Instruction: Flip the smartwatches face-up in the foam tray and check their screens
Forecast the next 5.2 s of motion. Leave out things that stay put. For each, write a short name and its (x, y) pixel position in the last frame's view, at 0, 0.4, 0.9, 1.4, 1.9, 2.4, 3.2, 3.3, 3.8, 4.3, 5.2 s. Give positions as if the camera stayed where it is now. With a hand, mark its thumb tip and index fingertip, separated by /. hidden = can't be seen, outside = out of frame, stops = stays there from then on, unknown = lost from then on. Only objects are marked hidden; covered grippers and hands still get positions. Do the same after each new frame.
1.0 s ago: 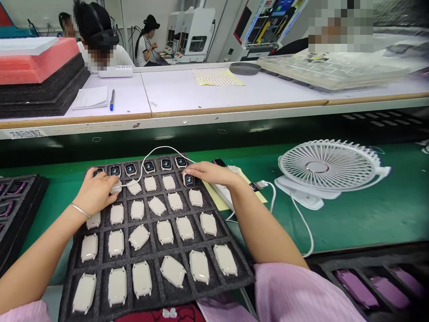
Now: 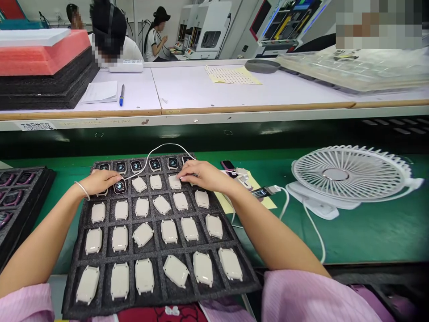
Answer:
white charging cable: (169, 144) (168, 144) (166, 145) (167, 146) (165, 146) (168, 146) (172, 143) (172, 143) (171, 143) (158, 156) (160, 162)
left hand: (122, 178)/(119, 184) (123, 178)/(118, 184) (121, 177)/(118, 183) (120, 176)/(117, 184) (120, 178)/(117, 185) (142, 185)/(142, 186) (139, 177)/(139, 185) (140, 176)/(138, 185) (140, 178)/(138, 184) (99, 198)/(96, 200) (95, 200)/(100, 198)
right hand: (181, 177)/(176, 179) (176, 187)/(167, 179) (173, 171)/(167, 176) (171, 169)/(168, 174) (158, 189)/(151, 182) (156, 177)/(153, 181) (154, 175)/(157, 185) (154, 176)/(157, 185) (171, 166)/(164, 167) (204, 205)/(199, 204) (202, 194)/(194, 192)

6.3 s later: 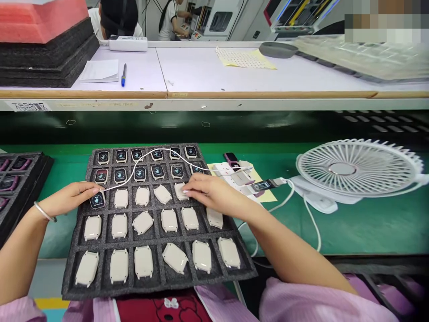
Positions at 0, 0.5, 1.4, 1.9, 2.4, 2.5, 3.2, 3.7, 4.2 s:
white charging cable: (241, 227) (240, 226) (240, 228) (240, 229) (240, 227) (240, 229) (227, 222) hidden hidden
cream smartwatch: (121, 197) (121, 197) (121, 198) (118, 186) (119, 200) stops
cream smartwatch: (142, 196) (142, 196) (142, 196) (142, 196) (142, 196) (142, 196) (142, 196) (143, 197) (142, 183)
left hand: (101, 192)/(105, 194) (102, 190)/(101, 197) (123, 204)/(121, 205) (122, 189)/(120, 187) (123, 189)/(127, 193) (122, 189)/(127, 193) (123, 189)/(120, 197) (144, 201)/(144, 203) (142, 186)/(143, 183)
right hand: (187, 190)/(181, 192) (187, 196)/(185, 200) (186, 192)/(179, 185) (180, 184)/(176, 190) (180, 185)/(178, 189) (180, 181)/(177, 185) (164, 195)/(157, 194) (161, 188)/(161, 195) (161, 190)/(160, 196)

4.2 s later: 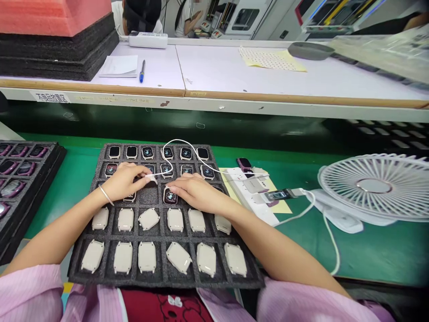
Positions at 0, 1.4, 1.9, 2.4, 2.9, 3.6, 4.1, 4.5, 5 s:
white charging cable: (179, 140) (185, 142) (186, 143) (189, 142) (171, 172) (167, 170) stops
white charging cable: hidden (273, 287) (280, 291) (282, 285) (271, 280) (266, 292) (265, 288) (264, 288) (248, 231)
cream smartwatch: (151, 180) (148, 192) stops
cream smartwatch: (100, 219) (100, 219) (100, 219) (100, 219) (101, 219) (98, 206) (99, 223) stops
cream smartwatch: (223, 224) (224, 221) (231, 227) (232, 226) (224, 227) stops
left hand: (151, 182)/(152, 179) (151, 183)/(146, 189) (152, 183)/(145, 190) (153, 182)/(145, 185) (102, 221)/(100, 223) (99, 213)/(101, 205) (101, 216)/(109, 216) stops
right hand: (169, 188)/(168, 194) (224, 230)/(220, 223) (232, 219)/(218, 218) (230, 217)/(217, 219) (225, 213)/(217, 214) (204, 218)/(192, 205) (201, 217)/(190, 213) (200, 213)/(188, 214) (179, 225)/(172, 222)

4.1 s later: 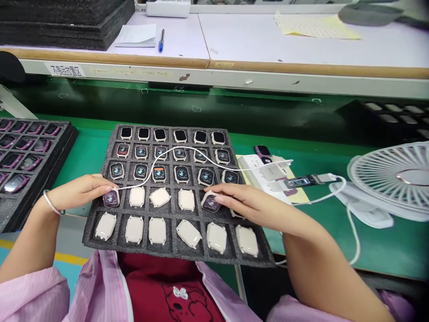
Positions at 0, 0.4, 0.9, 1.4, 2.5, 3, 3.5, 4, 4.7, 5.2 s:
white charging cable: (182, 148) (183, 147) (183, 147) (174, 148) (183, 140) (178, 140) (177, 141) (181, 140) stops
white charging cable: (280, 263) (280, 263) (268, 209) (249, 232) hidden (251, 221) (204, 216) (263, 216) (262, 214) (261, 218)
cream smartwatch: (111, 197) (111, 196) (112, 196) (113, 197) (118, 165) stops
left hand: (114, 189)/(120, 193) (115, 188)/(119, 190) (115, 188)/(119, 192) (115, 187)/(118, 192) (138, 185)/(137, 192) (139, 185)/(133, 196) (140, 184)/(133, 195) (139, 185)/(132, 196) (139, 185)/(137, 195) (140, 187)/(140, 192)
right hand: (215, 196)/(202, 193) (213, 192)/(200, 195) (190, 203)/(183, 200) (191, 191)/(184, 185) (187, 187)/(183, 190) (154, 201)/(156, 195) (161, 193)/(158, 193) (158, 196)/(150, 195) (163, 195)/(152, 190) (161, 193)/(152, 195)

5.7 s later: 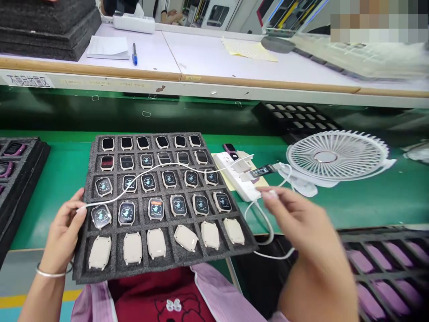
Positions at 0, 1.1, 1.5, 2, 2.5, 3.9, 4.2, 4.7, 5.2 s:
black foam tray: (162, 199) (162, 171) stops
white charging cable: (164, 165) (163, 145) (163, 149) (208, 161) (173, 163) (171, 153) (171, 154) (173, 153) (177, 155)
white charging cable: (275, 257) (246, 239) (245, 241) (247, 245) (247, 241) (259, 239) (259, 239) (256, 239) (212, 211)
cream smartwatch: (100, 252) (100, 252) (102, 210) (115, 206) (102, 209) (98, 210) (98, 211) (100, 211) (105, 209)
cream smartwatch: (210, 234) (210, 234) (210, 234) (210, 234) (210, 234) (210, 234) (210, 234) (210, 234) (199, 202)
cream smartwatch: (234, 231) (234, 231) (220, 202) (220, 201) (220, 200) (225, 201) (225, 202) (226, 201) (224, 205)
left hand: (82, 204)/(83, 206) (90, 178)/(87, 179) (96, 207)/(100, 206) (116, 192)/(123, 186) (100, 218)/(107, 206) (97, 201)/(96, 199) (95, 203)/(98, 200) (98, 202)/(100, 201) (107, 201)/(106, 205)
right hand: (251, 193)/(245, 193) (239, 184)/(229, 178) (235, 203)/(227, 200) (235, 206)/(225, 203) (239, 203)/(224, 202) (227, 191)/(215, 198) (227, 192)/(214, 198) (226, 189)/(217, 193) (201, 209)/(194, 203)

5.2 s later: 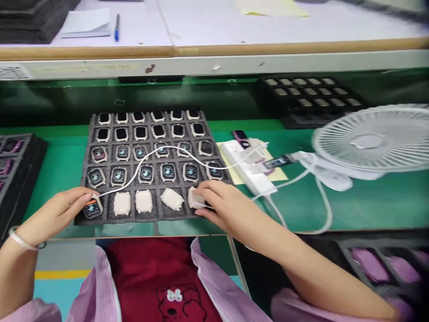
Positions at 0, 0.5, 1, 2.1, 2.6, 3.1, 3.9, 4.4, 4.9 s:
white charging cable: (171, 147) (158, 150) (170, 144) (170, 137) (162, 140) (168, 139) (170, 134) stops
white charging cable: (209, 207) (246, 251) (250, 246) (234, 231) (230, 241) (235, 245) (238, 241) stops
cream smartwatch: (196, 198) (197, 202) (196, 199) hidden (193, 207) (193, 207) (193, 207) hidden hidden
left hand: (95, 198)/(98, 201) (95, 195)/(94, 197) (122, 209)/(126, 201) (120, 198)/(123, 203) (121, 195)/(124, 204) (137, 201)/(137, 204) (145, 193)/(143, 205) (150, 194)/(149, 203) (147, 194)/(145, 202)
right hand: (196, 205)/(190, 198) (200, 194)/(189, 189) (197, 190)/(186, 194) (184, 197)/(173, 207) (169, 195)/(161, 194) (168, 189)/(163, 198) (168, 194)/(168, 205) (168, 195)/(163, 204) (168, 194)/(165, 204)

